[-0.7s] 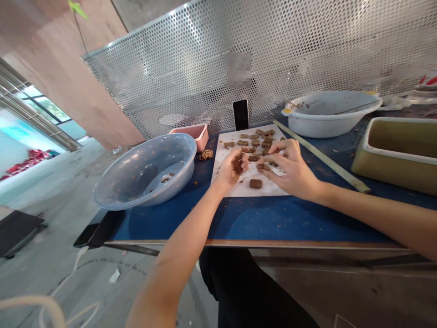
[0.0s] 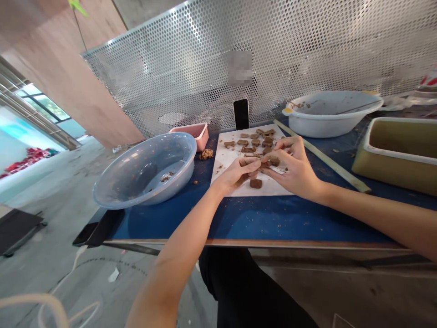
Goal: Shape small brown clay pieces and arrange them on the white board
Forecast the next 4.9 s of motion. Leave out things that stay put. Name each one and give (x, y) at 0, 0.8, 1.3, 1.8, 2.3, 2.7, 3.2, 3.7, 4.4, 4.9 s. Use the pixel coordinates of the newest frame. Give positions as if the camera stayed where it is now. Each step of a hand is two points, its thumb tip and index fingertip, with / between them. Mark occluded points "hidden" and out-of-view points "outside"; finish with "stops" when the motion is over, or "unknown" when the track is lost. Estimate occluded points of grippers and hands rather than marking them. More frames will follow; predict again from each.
left hand: (262, 162)/(260, 171) (250, 144)/(257, 155) (240, 142)/(247, 150) (257, 155)/(254, 163) (263, 168)/(265, 169) (263, 168)/(264, 172) (263, 166)/(262, 172) (262, 165)/(256, 175) (250, 144)/(246, 156) (246, 144)/(247, 149)
right hand: (260, 167)/(264, 161) (266, 166)/(265, 175) (261, 168)/(260, 167) (261, 168)/(264, 163) (262, 169)/(262, 164) (264, 167)/(264, 166) (262, 168)/(261, 162) (262, 169)/(261, 163) (269, 162)/(275, 173) (263, 166)/(262, 169)

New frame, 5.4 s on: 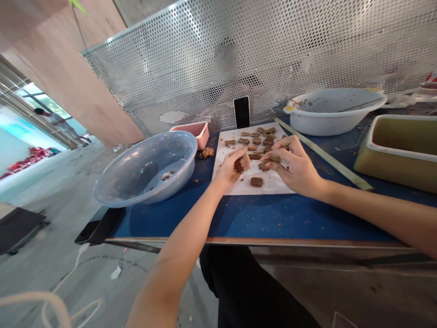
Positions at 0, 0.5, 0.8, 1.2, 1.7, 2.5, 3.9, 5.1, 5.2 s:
left hand: (251, 143)/(243, 157) (261, 158)/(246, 172) (265, 162)/(257, 172) (263, 160)/(255, 171) (265, 162)/(261, 168) (263, 158)/(256, 168) (262, 156)/(255, 167) (242, 145)/(248, 153) (242, 145)/(247, 153)

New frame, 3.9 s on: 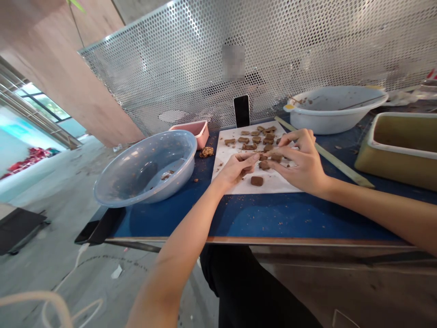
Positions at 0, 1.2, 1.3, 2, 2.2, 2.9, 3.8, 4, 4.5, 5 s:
left hand: (262, 155)/(255, 166) (242, 144)/(248, 152) (241, 144)/(247, 152) (248, 145)/(244, 158) (261, 153)/(248, 167) (266, 165)/(260, 171) (264, 160)/(256, 174) (264, 161)/(255, 174) (266, 162)/(262, 165) (264, 160)/(258, 168)
right hand: (265, 158)/(266, 156) (262, 162)/(262, 162) (261, 162)/(266, 167) (262, 162)/(262, 161) (264, 160)/(259, 157) (260, 167)/(263, 161) (262, 164)/(265, 160) (259, 166)/(263, 158) (261, 162)/(261, 159) (263, 160)/(263, 157)

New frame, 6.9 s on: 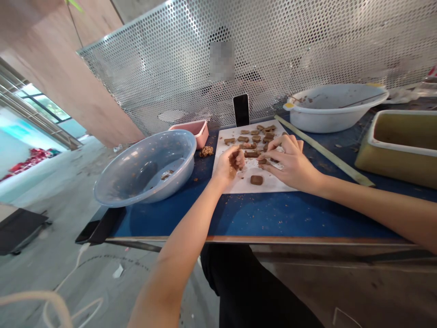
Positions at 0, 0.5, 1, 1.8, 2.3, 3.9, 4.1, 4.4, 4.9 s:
left hand: (242, 142)/(246, 147) (240, 143)/(245, 148) (241, 143)/(246, 148) (267, 160)/(257, 169) (259, 150)/(254, 162) (229, 138)/(238, 146) stops
right hand: (261, 162)/(261, 162) (261, 163)/(263, 168) (259, 164)/(263, 166) (261, 164)/(259, 159) (264, 160)/(263, 157) (262, 175)/(255, 177) (263, 178)/(257, 179) (263, 175)/(256, 173) (268, 171)/(258, 177)

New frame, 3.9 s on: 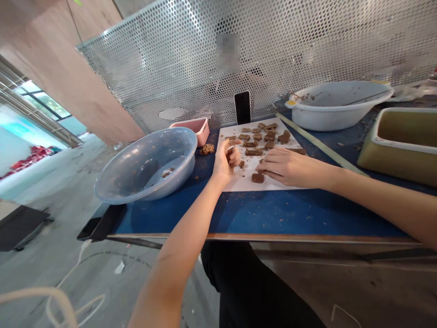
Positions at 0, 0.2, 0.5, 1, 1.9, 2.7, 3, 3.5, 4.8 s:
left hand: (230, 136)/(239, 143) (231, 136)/(239, 143) (232, 138)/(240, 143) (233, 138)/(240, 143) (247, 139)/(245, 152) (267, 156)/(261, 164) (269, 155)/(260, 163) (271, 153)/(260, 162) (266, 156)/(259, 160)
right hand: (264, 173)/(256, 175) (264, 176)/(258, 177) (264, 173)/(257, 171) (269, 169)/(259, 175) (262, 164)/(260, 162) (265, 157)/(266, 156) (265, 157)/(265, 156) (266, 155)/(262, 153) (264, 165)/(265, 155)

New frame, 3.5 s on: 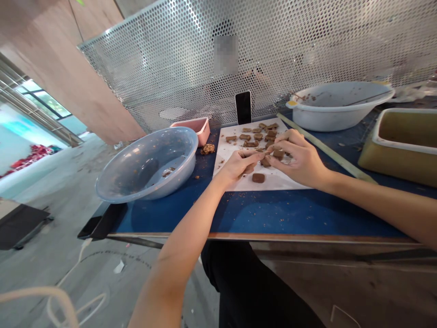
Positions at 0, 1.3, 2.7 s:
left hand: (272, 153)/(261, 162) (267, 156)/(260, 160) (256, 155)/(245, 133)
right hand: (267, 155)/(262, 153) (265, 165)/(266, 155) (266, 157)/(268, 161)

